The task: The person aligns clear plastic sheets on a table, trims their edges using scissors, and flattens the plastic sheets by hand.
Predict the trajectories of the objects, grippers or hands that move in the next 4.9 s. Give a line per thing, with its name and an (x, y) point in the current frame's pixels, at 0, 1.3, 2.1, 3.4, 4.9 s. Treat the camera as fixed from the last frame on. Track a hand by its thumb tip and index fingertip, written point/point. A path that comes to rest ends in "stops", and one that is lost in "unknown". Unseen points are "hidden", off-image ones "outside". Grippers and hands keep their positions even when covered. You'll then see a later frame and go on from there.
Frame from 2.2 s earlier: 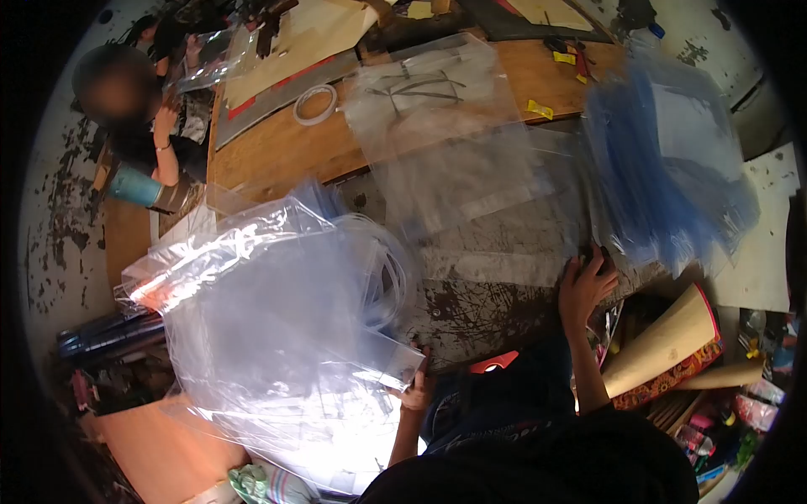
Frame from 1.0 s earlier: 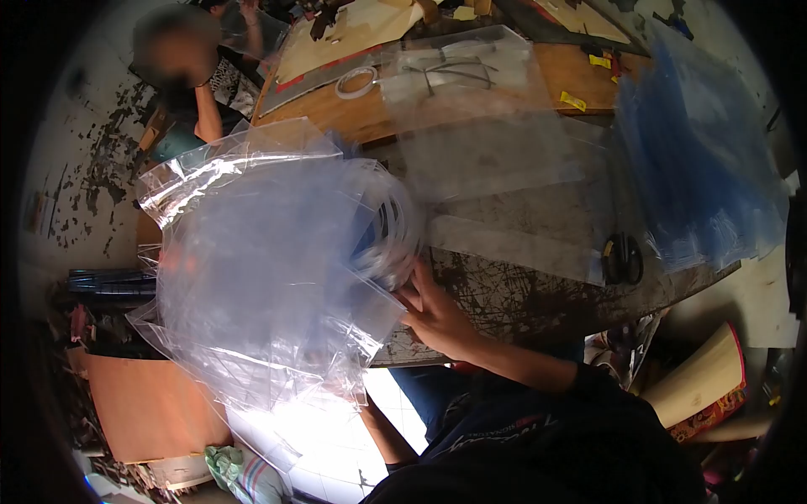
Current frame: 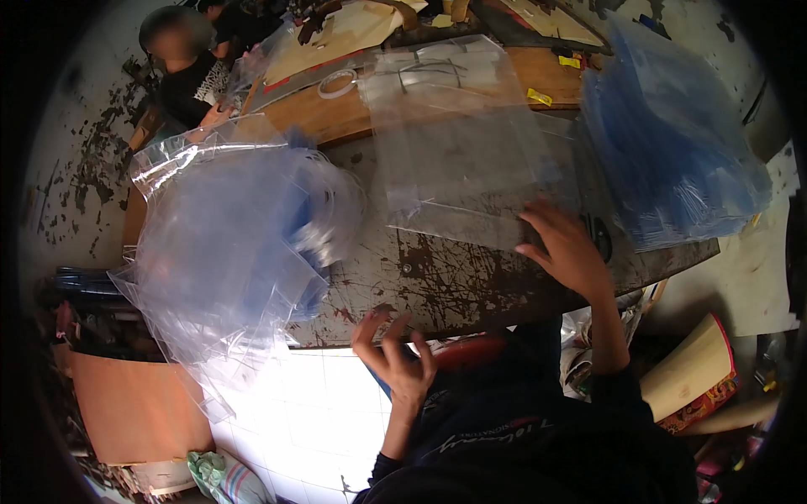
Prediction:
black-handled scissors: (595, 231) (586, 177) (515, 86) stops
thin stack of clear plastic sheets: (467, 157) (484, 211) (481, 209) (498, 252) (480, 245)
left hand: (420, 332)/(397, 318) (511, 289)/(517, 246) (426, 224)/(401, 186) (416, 308)/(366, 262) (410, 309)/(392, 290)
right hand: (518, 254)/(522, 215) (596, 178)/(584, 158) (550, 211)/(557, 174) (582, 204)/(584, 180) (513, 145)/(502, 131)

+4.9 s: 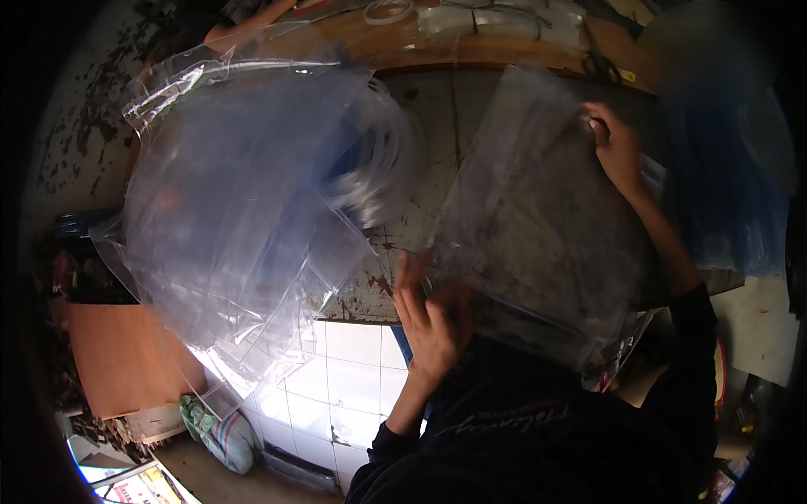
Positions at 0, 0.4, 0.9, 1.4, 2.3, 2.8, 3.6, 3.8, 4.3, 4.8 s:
thin stack of clear plastic sheets: (536, 220) (550, 218) (548, 217) (580, 189) stops
clear plastic sheet with folded edges: hidden hidden (228, 170) (228, 170) (228, 170) (403, 167) (559, 211) (559, 204) (563, 213) (555, 212)
left hand: (463, 289)/(452, 268) (456, 292)/(422, 244) (450, 286)/(432, 240) (511, 265)/(492, 193) (271, 323)/(228, 274) (437, 420)/(421, 386) (478, 320)/(423, 284) (493, 326)/(429, 298) (506, 316)/(496, 310) (503, 312)/(499, 295)
right hand: (593, 122)/(585, 104) (635, 174)/(639, 142) (641, 249)/(648, 226) (655, 212)/(664, 172) (581, 293)/(594, 252) (611, 313)/(624, 282) (536, 329)/(561, 291) (536, 318)/(561, 280) (520, 326)/(535, 313) (530, 313)/(529, 303)

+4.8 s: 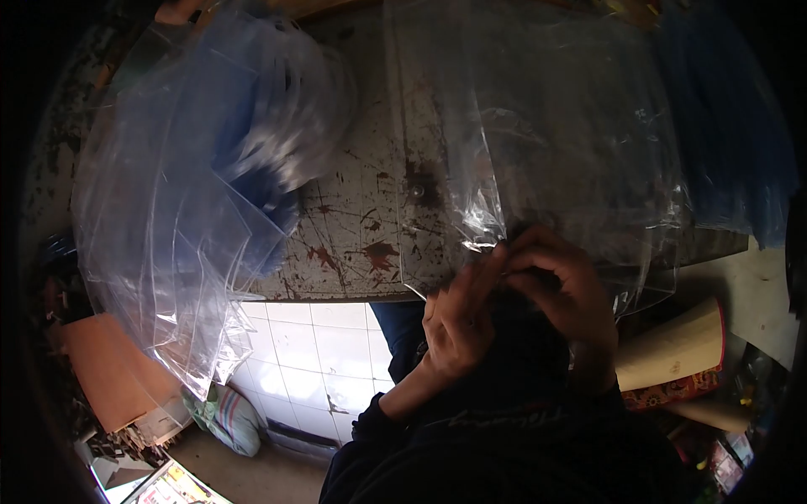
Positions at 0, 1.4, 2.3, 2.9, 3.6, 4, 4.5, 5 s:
clear plastic sheet with folded edges: (536, 151) (538, 174) (560, 155) (563, 153) (570, 146) (558, 163) (517, 164) (533, 156)
left hand: (473, 281)/(464, 263) (486, 327)/(460, 255) (501, 330)/(444, 267) (497, 299)/(557, 259) (518, 302)/(551, 262) (454, 304)/(389, 255) (409, 299)/(426, 238) (592, 295)/(630, 237)
right hand: (508, 283)/(507, 269) (550, 275)/(545, 270) (557, 283)/(554, 275) (560, 286)/(557, 275) (557, 289)/(553, 273) (646, 299)/(666, 280) (648, 244)/(643, 229) (661, 261)/(654, 247)

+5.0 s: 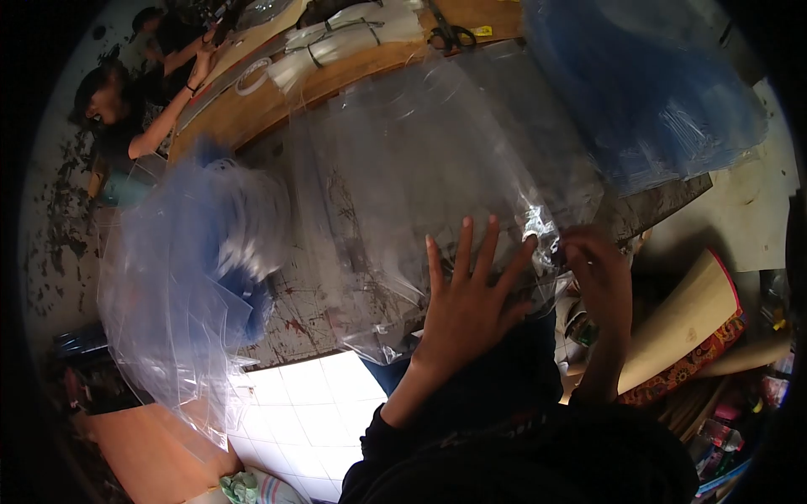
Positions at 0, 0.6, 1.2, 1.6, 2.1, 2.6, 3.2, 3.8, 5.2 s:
clear plastic sheet with folded edges: (422, 208) (375, 201) (361, 195) (380, 185) (442, 216) (437, 232) (441, 224) (434, 224) (431, 228)
left hand: (520, 303)/(527, 241) (451, 302)/(380, 197) (401, 308)/(377, 234) (500, 313)/(434, 219) (483, 316)/(447, 255) (428, 224)/(392, 160) (401, 180)/(364, 138) (401, 180)/(365, 140) (369, 275)/(334, 221)
right hand: (574, 248)/(563, 238) (512, 276)/(506, 230) (502, 256)/(478, 245) (506, 230)/(501, 175) (548, 157)/(544, 160) (451, 121)/(454, 68) (454, 147)/(480, 97) (456, 148)/(477, 98) (553, 149)/(553, 124)

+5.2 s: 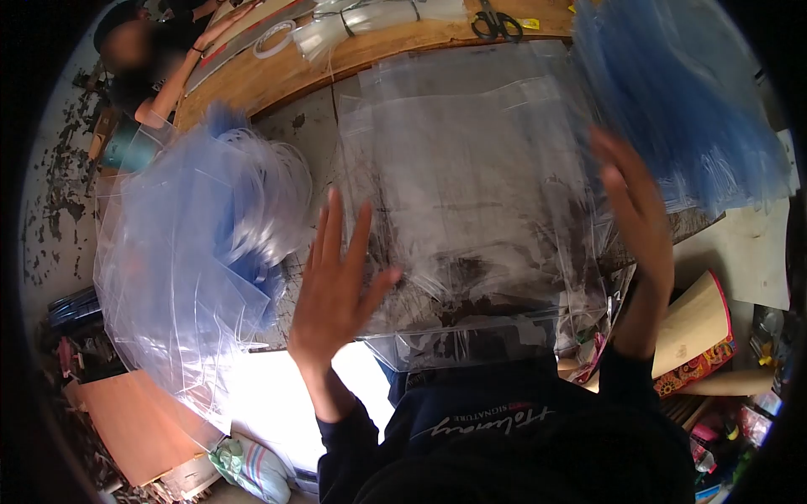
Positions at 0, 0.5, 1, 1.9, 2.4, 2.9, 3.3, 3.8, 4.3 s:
clear plastic sheet with folded edges: (467, 227) (459, 232) (492, 175) (491, 165) (501, 167) (498, 159) (501, 170) stops
left hand: (398, 270)/(363, 208) (352, 314)/(341, 301) (421, 212)/(385, 168) (521, 229)/(510, 170) (461, 81)/(435, 48) (461, 85)/(423, 50) unknown
right hand: (603, 171)/(600, 141) (584, 292)/(599, 260) (614, 208)/(611, 178) (555, 224)/(586, 172) (471, 137)/(506, 129) (500, 76)/(525, 43) (497, 78)/(521, 41) unknown

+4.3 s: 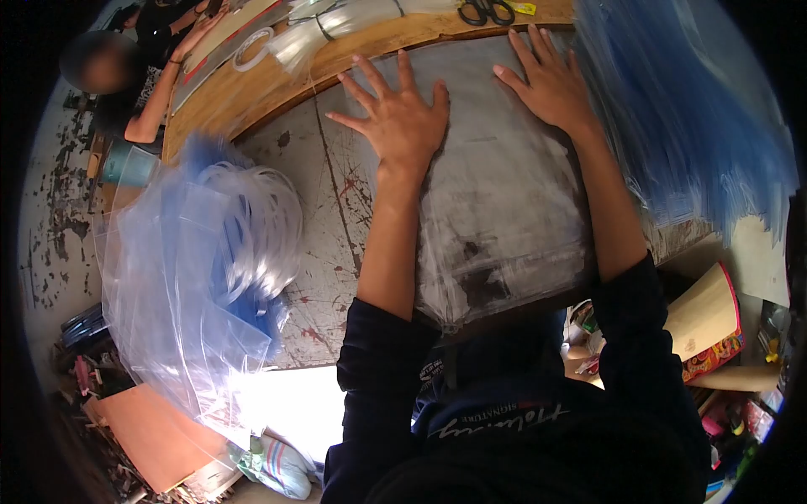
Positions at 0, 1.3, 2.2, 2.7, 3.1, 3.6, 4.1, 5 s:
clear plastic sheet with folded edges: (177, 296) (177, 296) (196, 329) (175, 346) (456, 328) (492, 312) (486, 299) (492, 282)
left hand: (443, 85)/(398, 54) (438, 80)/(392, 52) (441, 68)/(390, 45) (450, 83)/(396, 53) (442, 82)/(395, 50) (439, 84)/(395, 49) (436, 73)/(396, 44) (445, 79)/(397, 47)
right hand: (493, 74)/(516, 31) (459, 35)/(464, 18) (172, 279)/(167, 282) (85, 339)/(84, 355) (675, 126)/(672, 136) (470, 303)/(394, 320) (421, 379)/(400, 393) (433, 386)/(426, 386)

